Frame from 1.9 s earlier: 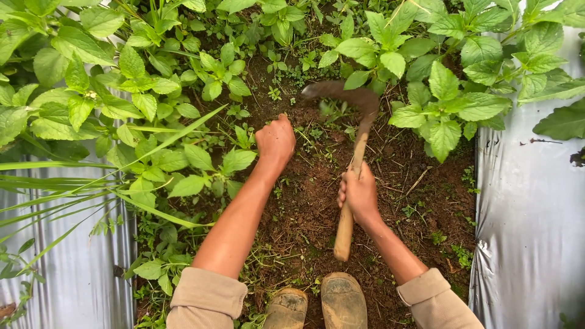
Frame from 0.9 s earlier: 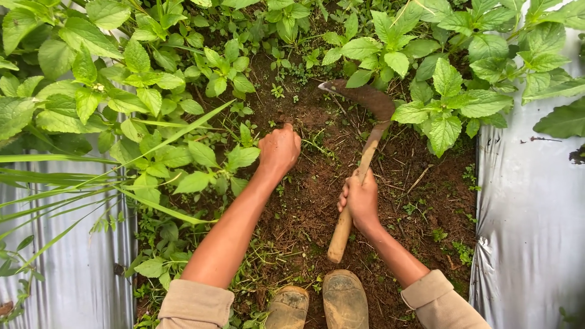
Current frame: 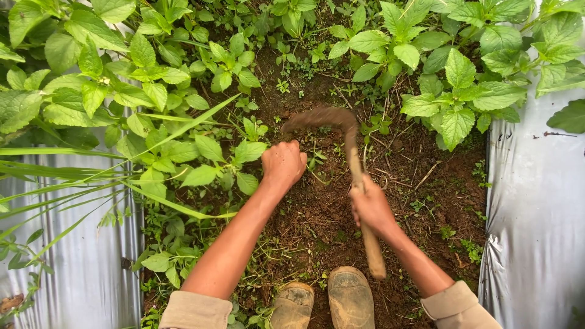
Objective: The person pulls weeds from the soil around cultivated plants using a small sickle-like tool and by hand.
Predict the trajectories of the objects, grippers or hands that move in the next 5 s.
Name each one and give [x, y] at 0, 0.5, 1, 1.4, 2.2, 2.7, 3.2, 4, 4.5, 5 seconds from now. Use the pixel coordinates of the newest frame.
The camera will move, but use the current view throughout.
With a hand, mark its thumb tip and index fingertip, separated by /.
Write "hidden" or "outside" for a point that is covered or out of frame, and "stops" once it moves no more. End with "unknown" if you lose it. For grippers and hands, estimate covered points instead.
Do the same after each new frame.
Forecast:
sickle with wooden handle: [355, 166] [375, 153] [367, 161] [331, 198] [308, 171] [305, 159] [309, 138] [310, 157] [334, 142] [331, 144]
left hand: [297, 158]/[293, 156] [301, 161]/[295, 152] [304, 150]/[296, 134] [306, 141]/[296, 122] [249, 147]/[241, 139] [240, 152]/[237, 151] [246, 158]/[242, 155] [253, 163]/[251, 164] [247, 164]/[250, 167] [246, 163]/[242, 168]
right hand: [354, 191]/[347, 188] [361, 177]/[357, 176] [357, 185]/[354, 181] [332, 220]/[328, 215] [308, 189]/[307, 188] [304, 176]/[302, 174] [303, 159]/[300, 157] [308, 179]/[303, 175] [320, 166]/[318, 164] [319, 170]/[316, 165]

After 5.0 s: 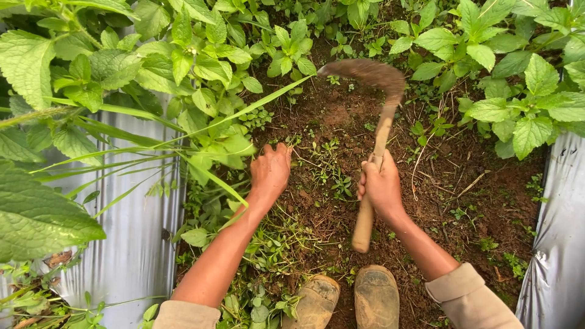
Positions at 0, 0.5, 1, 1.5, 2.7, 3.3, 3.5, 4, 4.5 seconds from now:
sickle with wooden handle: [381, 140] [370, 151] [336, 183] [334, 180] [324, 228] [355, 202] [377, 177] [396, 186] [403, 184]
clump of small weed sprigs: [327, 164] [327, 164] [327, 164] [298, 164] [293, 184] hidden hidden hidden hidden
left hand: [288, 150]/[283, 155] [290, 158]/[290, 162] [289, 161]/[290, 165] [286, 163]/[289, 171] [287, 187]/[289, 199] [339, 189]/[308, 173] [338, 180]/[319, 172] [318, 168]/[315, 159] [344, 169]/[329, 140]
right hand: [365, 165]/[362, 159] [353, 177]/[349, 172] [339, 204]/[338, 193] [337, 199]/[334, 191] [333, 246]/[327, 234] [358, 223]/[353, 216] [377, 201]/[370, 192] [399, 209]/[392, 197] [407, 209]/[400, 197]

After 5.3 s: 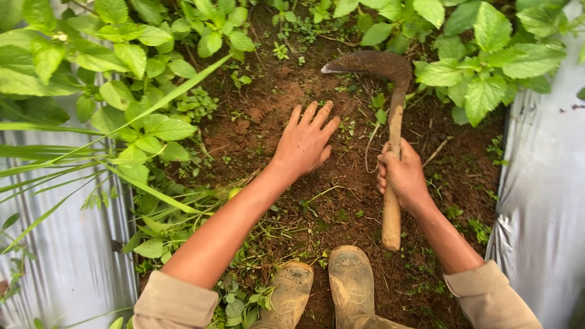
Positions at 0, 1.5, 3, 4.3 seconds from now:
sickle with wooden handle: [396, 126] [239, 126] [234, 143] [270, 108]
bunch of long grass and leafy weeds: [108, 162] [108, 162] [102, 199] [113, 194]
left hand: [329, 145]/[337, 120] [147, 142]/[137, 137] [157, 149]/[166, 166] [168, 193]/[167, 192]
right hand: [381, 157]/[383, 154] [240, 148]/[233, 148] [236, 163]/[233, 161] [258, 139]/[254, 136]

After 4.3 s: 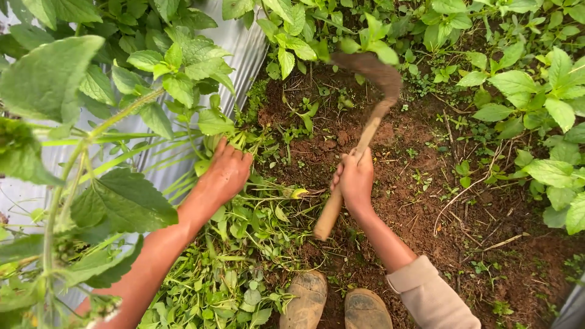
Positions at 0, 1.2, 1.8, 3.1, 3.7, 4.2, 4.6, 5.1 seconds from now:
sickle with wooden handle: [367, 135] [273, 99] [217, 63] [316, 153] [314, 163] [330, 169] [319, 187] [322, 174]
bunch of long grass and leafy weeds: [210, 151] [185, 180] [190, 224] [221, 219] [223, 211] [224, 218] [232, 219] [200, 245]
tall broad-leaved plant: [133, 105] [75, 68] [81, 69] [101, 86] stops
left hand: [245, 168]/[244, 167] [243, 149]/[222, 137] [251, 158]/[231, 152] [253, 162]/[263, 173] [264, 174]/[271, 186] [268, 187]/[271, 196] [281, 210]/[279, 209] [247, 247]/[240, 240]
right hand: [345, 157]/[342, 152] [283, 136]/[274, 133] [216, 77]/[210, 77] [304, 183]/[299, 168] [312, 188]/[307, 186] [325, 192]/[319, 190] [320, 205]/[319, 192] [320, 192]/[318, 195]

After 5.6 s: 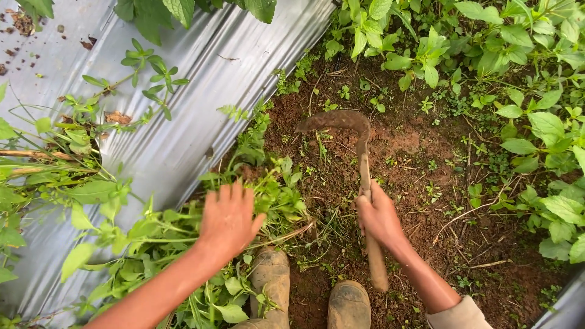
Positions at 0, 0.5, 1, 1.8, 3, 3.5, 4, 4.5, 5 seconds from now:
sickle with wooden handle: [365, 174] [373, 168] [364, 159] [385, 132] [375, 124] [376, 125] [363, 126] [380, 121] [380, 155]
bunch of long grass and leafy weeds: [197, 224] [234, 225] stops
left hand: [264, 214]/[246, 196] [248, 137]/[261, 118] [265, 155]/[260, 155] [284, 184]/[280, 176] [298, 167]/[296, 151] [322, 132]/[312, 111] [321, 130]/[320, 115] [326, 155]/[324, 147] [296, 149]/[290, 147]
right hand: [362, 199]/[355, 198] [366, 192]/[364, 193] [359, 181]/[355, 180] [368, 146]/[364, 146] [362, 137]/[358, 140] [367, 136]/[364, 135] [355, 134]/[350, 135] [367, 133]/[363, 134] [370, 169]/[364, 173]

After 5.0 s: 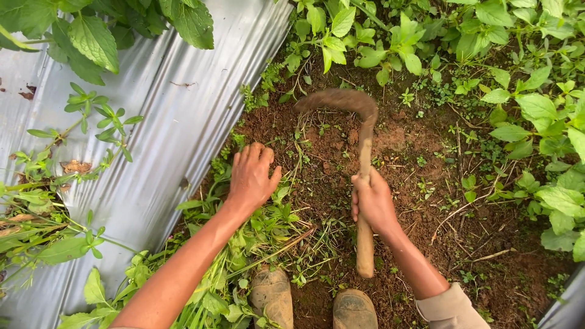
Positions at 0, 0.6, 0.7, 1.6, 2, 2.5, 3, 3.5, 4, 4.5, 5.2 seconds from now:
sickle with wooden handle: [365, 162] [416, 152] [394, 164] [378, 186] [366, 168] [361, 166] [326, 215] [328, 217] [389, 195] [415, 188] [379, 161]
bunch of long grass and leafy weeds: [227, 251] [227, 251] [227, 251] [227, 251] [227, 251] [227, 251] [227, 251] [227, 251] [227, 251] [212, 255] [200, 268]
left hand: [276, 166]/[270, 165] [282, 176]/[280, 168] [283, 177]/[280, 170] [284, 181]/[281, 174] [283, 182]/[281, 173] [282, 181]/[280, 173] [293, 168]/[287, 144] [281, 177]/[277, 158] [325, 230]/[311, 187] [287, 206]/[295, 193] [291, 193]/[287, 164]
right hand: [356, 178]/[350, 183] [395, 167]/[392, 167] [384, 178]/[382, 181] [370, 202]/[366, 205] [358, 182]/[353, 185] [354, 180]/[349, 178] [327, 235]/[326, 225] [329, 235]/[328, 228] [380, 213]/[375, 214] [400, 206]/[397, 207] [367, 177]/[360, 175]

